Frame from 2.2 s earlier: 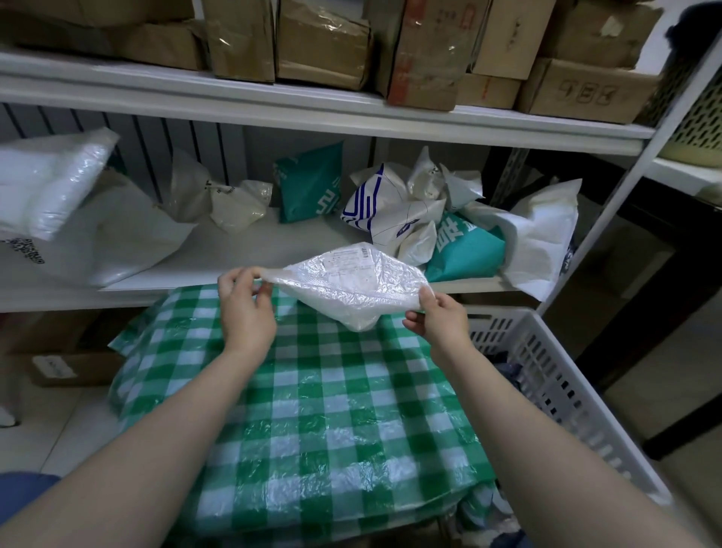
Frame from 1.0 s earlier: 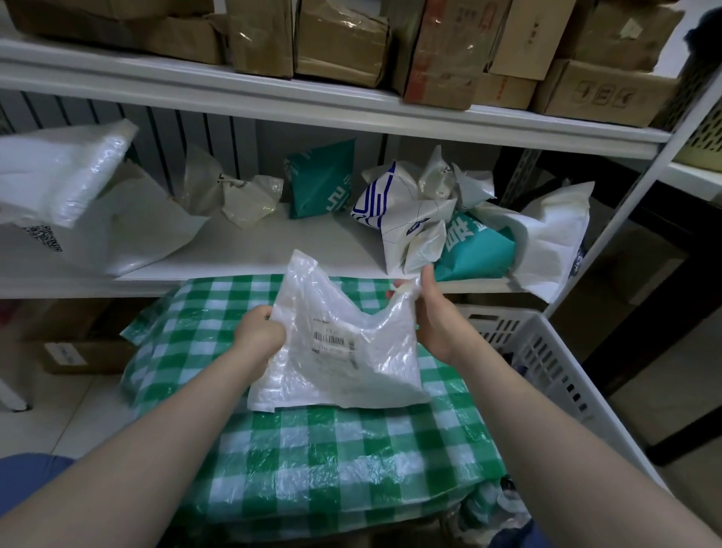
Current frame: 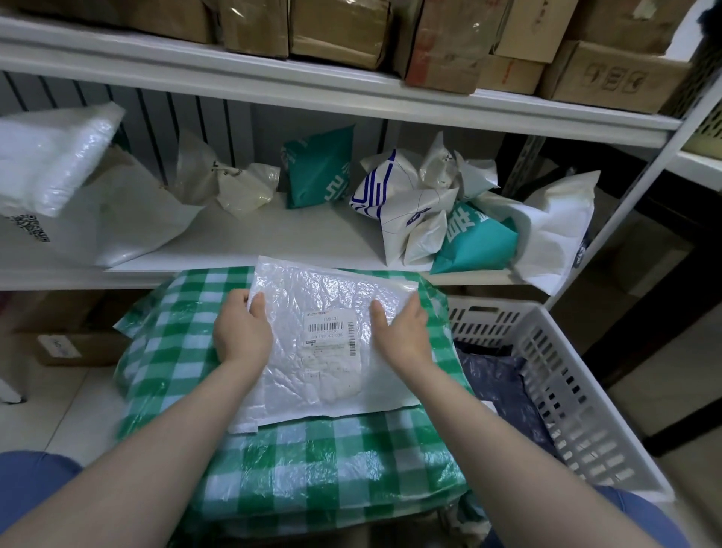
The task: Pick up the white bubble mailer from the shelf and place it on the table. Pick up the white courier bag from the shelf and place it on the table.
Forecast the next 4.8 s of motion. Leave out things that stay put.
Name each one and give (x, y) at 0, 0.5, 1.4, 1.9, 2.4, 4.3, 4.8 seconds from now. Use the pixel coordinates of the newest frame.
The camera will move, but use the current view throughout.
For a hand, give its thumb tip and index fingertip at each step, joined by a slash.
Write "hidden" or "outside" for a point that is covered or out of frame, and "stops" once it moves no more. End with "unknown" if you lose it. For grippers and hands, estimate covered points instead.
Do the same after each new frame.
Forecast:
white bubble mailer: (325, 348) (322, 359) (319, 361) (319, 362) (321, 365) (315, 391) (315, 391)
white courier bag with red-marked label: (226, 181) (226, 181) (226, 181) (226, 181) (226, 181) (237, 162) (293, 179)
left hand: (253, 291)/(251, 301) (242, 313)/(235, 318) (318, 337)/(315, 307) (319, 342)/(315, 314) (311, 335)/(303, 305) (239, 188)/(235, 164) (274, 200)/(290, 175)
right hand: (375, 300)/(418, 290) (385, 329)/(409, 311) (320, 352)/(331, 320) (322, 356)/(331, 327) (318, 333)/(333, 307) (273, 251)/(294, 248) (328, 210)/(328, 227)

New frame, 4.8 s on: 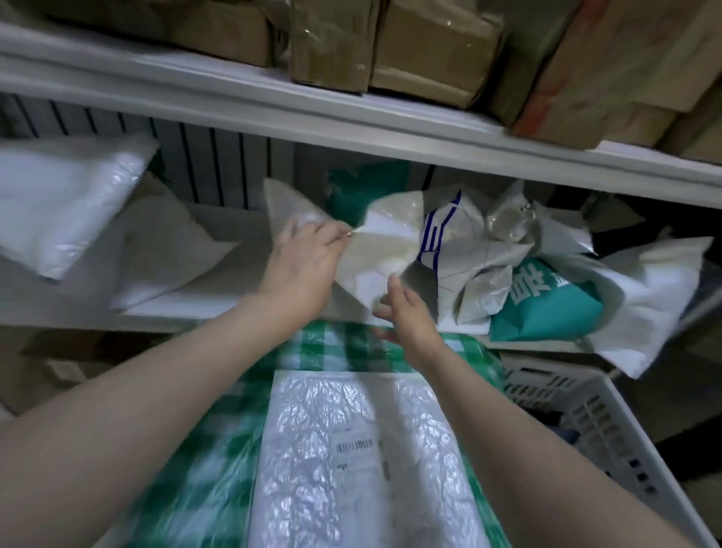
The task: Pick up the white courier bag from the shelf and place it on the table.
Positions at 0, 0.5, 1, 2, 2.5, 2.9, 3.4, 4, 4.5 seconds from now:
white courier bag with red-marked label: (355, 243) (409, 346) (407, 390) (400, 460) (370, 472) stops
left hand: (326, 262)/(347, 231) (335, 324)/(292, 332) (283, 343)/(277, 347) (302, 339)/(288, 354) (277, 395)/(235, 376) (376, 434)/(364, 387) (370, 447)/(358, 400) (365, 464)/(350, 411) (366, 465)/(348, 413)
right hand: (389, 275)/(382, 289) (471, 359)/(458, 356) (495, 387)/(487, 419) (522, 380)/(497, 405) (471, 427)/(482, 411) (380, 431)/(394, 384) (376, 443)/(389, 398) (384, 448)/(403, 405) (462, 451)/(492, 459)

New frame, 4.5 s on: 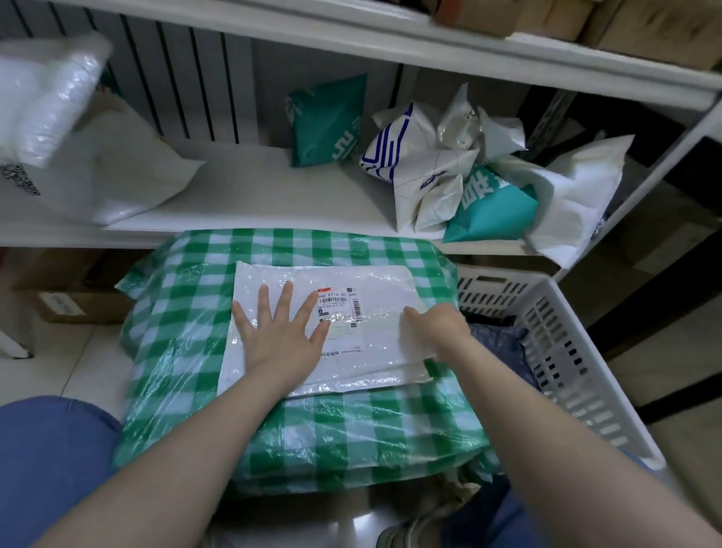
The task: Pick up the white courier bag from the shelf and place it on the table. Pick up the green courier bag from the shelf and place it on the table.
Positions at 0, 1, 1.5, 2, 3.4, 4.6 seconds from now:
white bubble mailer: (355, 382) (528, 333) hidden hidden hidden hidden
white courier bag with red-marked label: (333, 325) (509, 300) (501, 340) (493, 378) stops
green courier bag: (327, 121) (327, 121) (327, 121) (327, 121) (332, 116) (297, 184)
left hand: (327, 317)/(312, 285) (479, 313)/(466, 283) (489, 329)/(475, 305) (480, 302)/(479, 277) (280, 218)/(272, 219) (285, 183)/(268, 158)
right hand: (407, 309)/(434, 319) (544, 364)/(543, 367) unknown

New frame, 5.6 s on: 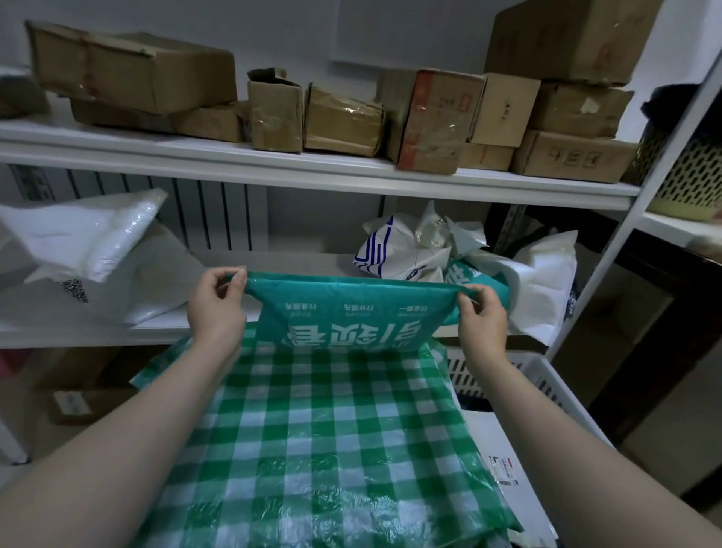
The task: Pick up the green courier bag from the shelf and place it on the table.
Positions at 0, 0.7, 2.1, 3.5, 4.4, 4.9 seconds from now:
green courier bag: (352, 311) (357, 357) (365, 373) (319, 405) (325, 413) (325, 413)
left hand: (240, 270)/(241, 269) (262, 319)/(261, 347) (283, 330)/(273, 334) (314, 389)/(301, 362) (360, 375)/(343, 341) (361, 381)/(339, 343)
right hand: (463, 292)/(458, 288) (451, 327)/(441, 341) (318, 265)/(324, 264) (331, 387)/(346, 360) (397, 297)/(407, 298) (466, 255)/(465, 250)

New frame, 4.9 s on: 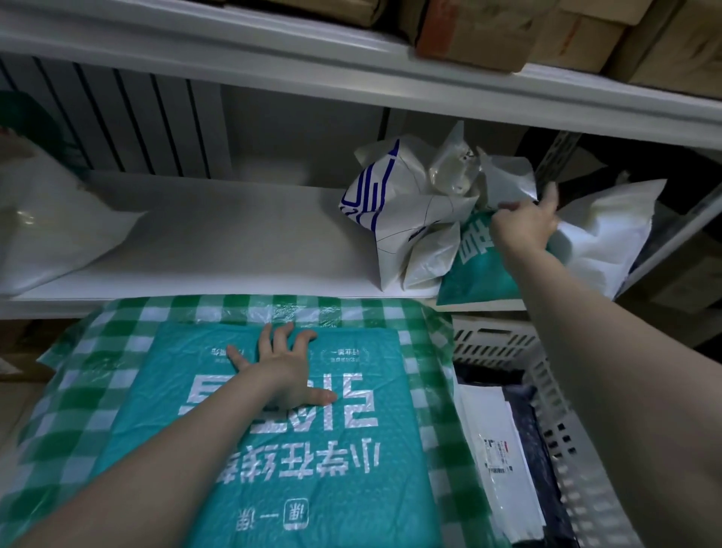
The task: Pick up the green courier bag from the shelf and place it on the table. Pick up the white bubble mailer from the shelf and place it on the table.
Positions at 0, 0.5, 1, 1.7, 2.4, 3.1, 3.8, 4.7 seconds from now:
green courier bag: (282, 435) (282, 435) (282, 435) (282, 435) (282, 435) (282, 435) (282, 435) (374, 416)
small white bubble mailer: (508, 181) (535, 199) (470, 268) (312, 314) (306, 356) (305, 415) (301, 412) (394, 382)
left hand: (335, 393)/(311, 330) (337, 390)/(309, 325) (409, 335)/(348, 227) (224, 331)/(229, 337) (159, 350)/(169, 373) (289, 415)/(292, 369) (271, 413)/(252, 364) (321, 363)/(306, 334)
right hand: (504, 216)/(502, 206) (557, 220)/(554, 212) (531, 274)/(508, 251) (430, 350)/(409, 382) (433, 351)/(426, 370) (303, 413)/(327, 365) (315, 407)/(351, 362) (481, 408)/(484, 392)

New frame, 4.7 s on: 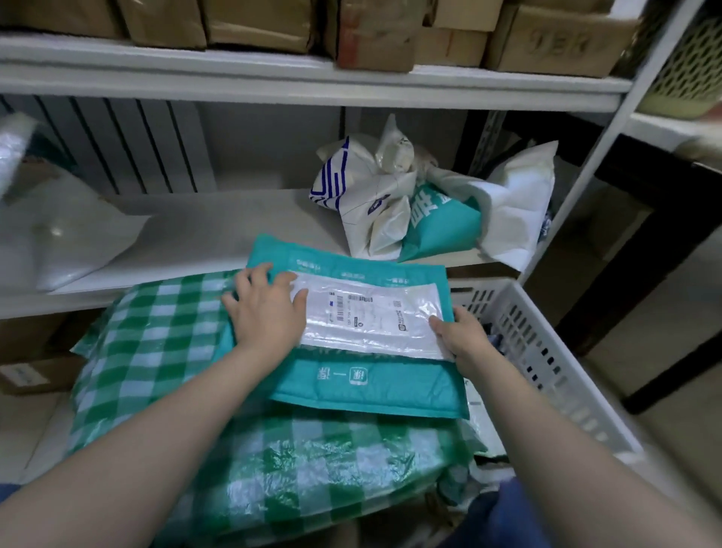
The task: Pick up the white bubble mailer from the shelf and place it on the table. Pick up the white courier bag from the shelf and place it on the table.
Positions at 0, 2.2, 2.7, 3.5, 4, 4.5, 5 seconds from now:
green courier bag: (350, 333) hidden (478, 380) stops
small white bubble mailer: (367, 318) hidden (480, 392) stops
large white courier bag: (513, 203) (513, 203) (513, 203) (529, 191) (536, 195) (568, 177) (469, 212)
left hand: (303, 289)/(290, 274) (446, 345)/(424, 329) (425, 314)/(403, 289) (397, 315)/(373, 279) (398, 314)/(374, 279) (401, 309)/(371, 273) (393, 262)/(347, 230)

